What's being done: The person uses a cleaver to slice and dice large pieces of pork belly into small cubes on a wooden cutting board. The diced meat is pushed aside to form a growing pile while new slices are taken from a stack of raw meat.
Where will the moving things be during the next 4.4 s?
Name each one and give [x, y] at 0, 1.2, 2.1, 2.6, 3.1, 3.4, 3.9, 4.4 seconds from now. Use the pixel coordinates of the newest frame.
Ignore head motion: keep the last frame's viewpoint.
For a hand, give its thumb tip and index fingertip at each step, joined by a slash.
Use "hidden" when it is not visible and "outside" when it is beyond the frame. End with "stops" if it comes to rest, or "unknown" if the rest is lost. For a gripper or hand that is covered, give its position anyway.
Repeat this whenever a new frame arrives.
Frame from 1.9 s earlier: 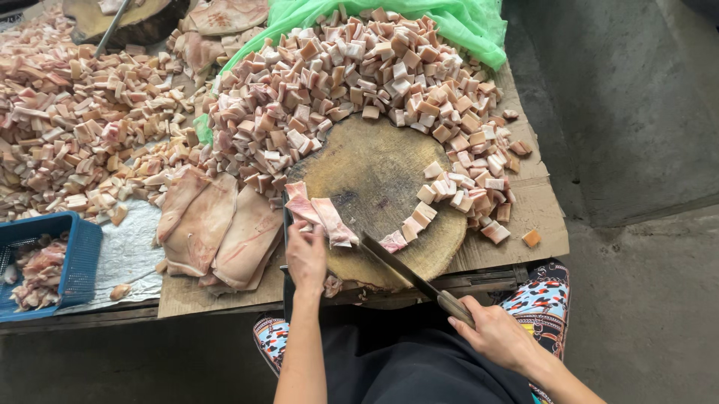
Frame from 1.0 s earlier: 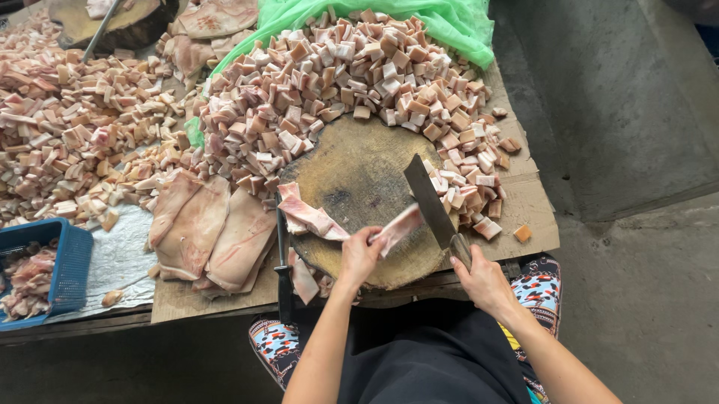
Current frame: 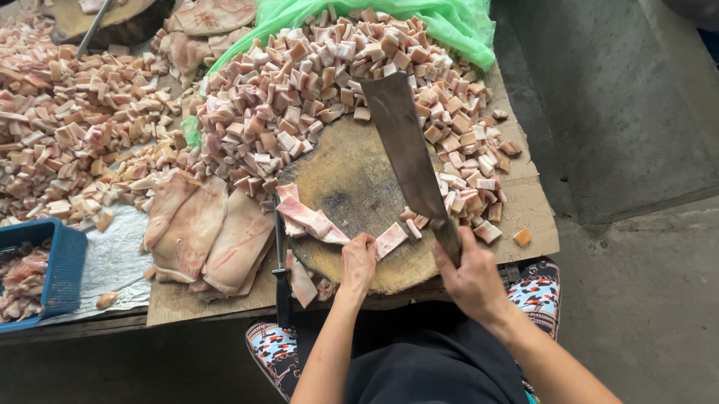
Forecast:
cleaver: [411, 163] [382, 187] [397, 199] [381, 192] [408, 251] [430, 234] [435, 224] [433, 214]
pink pork strip: [303, 215] [303, 215] [303, 215] [303, 215] [303, 215] [312, 213] [308, 213] [389, 249]
left hand: [372, 243]/[372, 241] [364, 248]/[361, 237] [367, 246]/[359, 223] [384, 242]/[379, 235] [290, 205]/[275, 197] [306, 207]/[291, 197] [313, 199]/[309, 193] [375, 248]/[370, 245]
right hand: [438, 252]/[448, 248] [419, 266]/[427, 252] [413, 269]/[425, 263] [394, 232]/[408, 229] [444, 299]/[450, 287] [457, 281]/[468, 274] [451, 278]/[466, 269] [452, 265]/[464, 264]

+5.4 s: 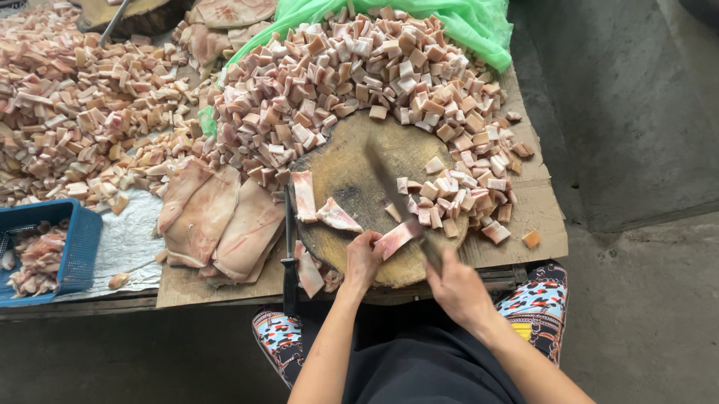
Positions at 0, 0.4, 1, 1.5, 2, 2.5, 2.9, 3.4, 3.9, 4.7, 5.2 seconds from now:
cleaver: [402, 206] [422, 179] [412, 191] [437, 176] [413, 228] [396, 233] [422, 206] [404, 236] [421, 221] [408, 198] [397, 222]
pink pork strip: [393, 240] [397, 242] [397, 231] [404, 208] [396, 246] [401, 245] hidden hidden hidden hidden hidden
triangular pork strip: [338, 217] [338, 217] [338, 217] [338, 217] [338, 217] [338, 217] [338, 217] [342, 215] [387, 239] stops
left hand: [383, 243]/[378, 237] [387, 242]/[384, 236] [390, 239]/[391, 235] [388, 214]/[395, 192] [386, 241]/[384, 240] [388, 247]/[385, 246] [381, 226]/[385, 222] [333, 204]/[322, 199] [375, 234]/[369, 228] [374, 236]/[370, 235] [374, 238]/[369, 235]
right hand: [427, 263]/[438, 251] [452, 250]/[460, 244] [445, 261]/[453, 252] [465, 263]/[471, 255] [436, 279]/[445, 270] [421, 281]/[436, 275] [442, 264]/[449, 261] [433, 284]/[442, 279] [444, 271]/[455, 264] [438, 264]/[447, 252] [425, 271]/[436, 260]

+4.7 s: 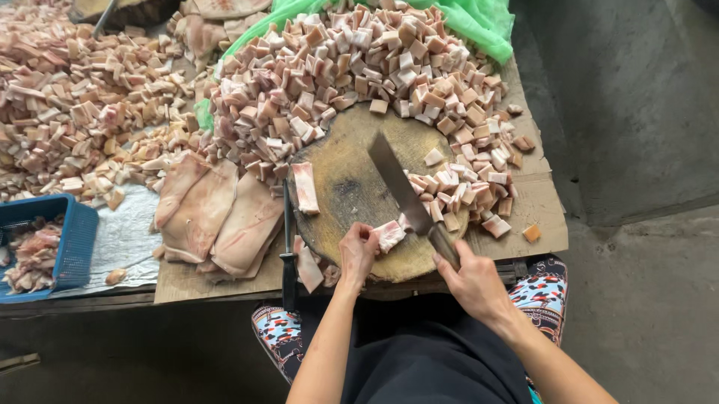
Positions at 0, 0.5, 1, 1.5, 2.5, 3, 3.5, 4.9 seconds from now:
cleaver: [408, 194] [398, 219] [385, 231] [374, 188] [425, 216] [403, 199] [395, 210] [381, 177]
rectangular pork strip: [304, 187] [304, 187] [304, 187] [304, 187] [328, 182] [379, 235] [372, 234] [379, 234]
left hand: [374, 233]/[370, 232] [374, 235]/[369, 231] [363, 232]/[357, 223] [382, 236]/[378, 235] [330, 200]/[321, 194] [364, 243]/[357, 239] [361, 243]/[357, 241] [373, 236]/[367, 227]
right hand: [439, 260]/[447, 248] [425, 268]/[436, 256] [415, 278]/[430, 269] [399, 230]/[406, 227] [451, 268]/[464, 259] [434, 256]/[444, 244] [422, 258]/[434, 254] [424, 258]/[431, 247]

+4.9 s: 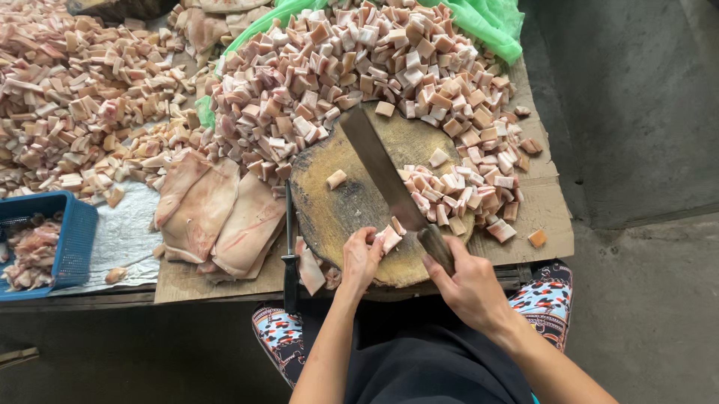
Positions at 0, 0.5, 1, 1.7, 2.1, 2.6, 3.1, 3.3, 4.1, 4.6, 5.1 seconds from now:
cleaver: [390, 180] [387, 233] [455, 195] [458, 191] [409, 171] [450, 200] [457, 222] [455, 203] [453, 196] [451, 183] [451, 190]
handful of diced pork cubes: [435, 192] [435, 192] [435, 192] [427, 174] [359, 160] [334, 141] [276, 99] [270, 90] hidden hidden hidden
left hand: [379, 238]/[373, 229] [388, 244]/[382, 236] [387, 230]/[382, 219] [409, 208]/[423, 196] [353, 172]/[352, 162] [359, 161]/[357, 146] [301, 111]/[300, 92] [299, 94]/[294, 85] [315, 121]/[300, 101] [318, 123]/[312, 111] [340, 224]/[323, 205]
right hand: [432, 264]/[438, 252] [420, 284]/[434, 275] [476, 260]/[482, 257] [460, 241]/[475, 241] [426, 224]/[431, 225] [463, 246]/[477, 239] [470, 269]/[482, 260] [470, 254]/[481, 248] [463, 246]/[475, 240] [461, 230]/[473, 225] [459, 231]/[477, 224]

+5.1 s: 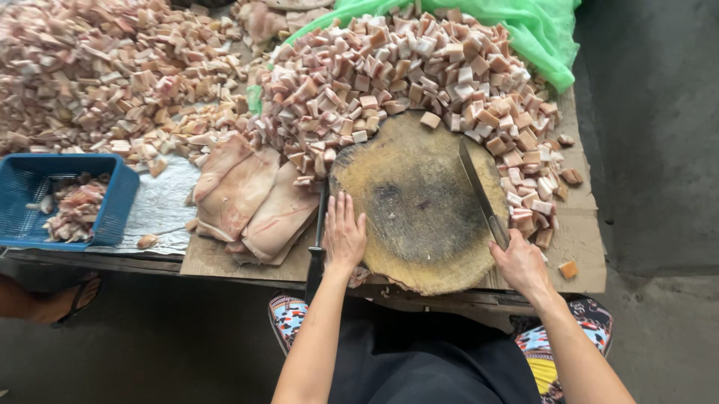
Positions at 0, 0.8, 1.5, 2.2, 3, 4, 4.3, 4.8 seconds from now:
cleaver: [481, 193] [485, 203] [486, 198] [465, 189] [407, 177] [429, 225] [449, 156] [430, 216]
narrow pork belly slab: [220, 167] [211, 165] [215, 126] [411, 208] [421, 207] stops
left hand: [363, 215]/[348, 195] [224, 196]/[197, 179] [249, 151]/[248, 155] [388, 238]/[382, 237] [359, 224]/[354, 216] [387, 202]/[387, 186] [394, 209]/[390, 200] [362, 212]/[357, 199]
right hand: [485, 234]/[503, 230] [496, 256]/[511, 248] [492, 250]/[507, 249] [474, 239]/[492, 232] [425, 235]/[439, 224] [451, 273]/[461, 260] [466, 258]/[477, 250] [451, 272]/[458, 262]

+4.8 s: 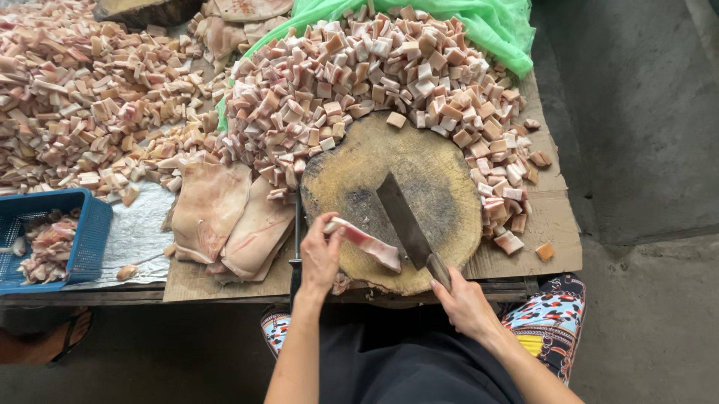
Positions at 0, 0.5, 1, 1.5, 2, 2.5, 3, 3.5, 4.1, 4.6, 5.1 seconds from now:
cleaver: [409, 228] [467, 224] [467, 222] [401, 166] [442, 167] [421, 200] [417, 207] [406, 226] [398, 226] [467, 198] [469, 210]
narrow pork belly slab: [399, 223] [403, 222] [404, 219] [390, 212] [402, 224] [394, 233] [397, 230] [402, 236] [417, 233] [416, 226] [438, 218]
left hand: [340, 229]/[335, 217] [399, 195]/[389, 180] [378, 230]/[370, 238] [364, 222]/[362, 215] [375, 231]/[375, 226] [376, 237]/[374, 231] [383, 236]/[379, 232] [385, 235]/[384, 229] [383, 232]/[381, 224] [395, 228]/[390, 215] [437, 219]/[432, 205]
right hand: [434, 282]/[441, 271] [480, 285]/[494, 286] [480, 274]/[491, 277] [425, 226]/[439, 220] [464, 238]/[474, 237] [446, 253]/[457, 248] [437, 257]/[450, 250] [430, 272]/[445, 266] [421, 272]/[436, 263] [474, 258]/[487, 256] [476, 266]/[492, 263]

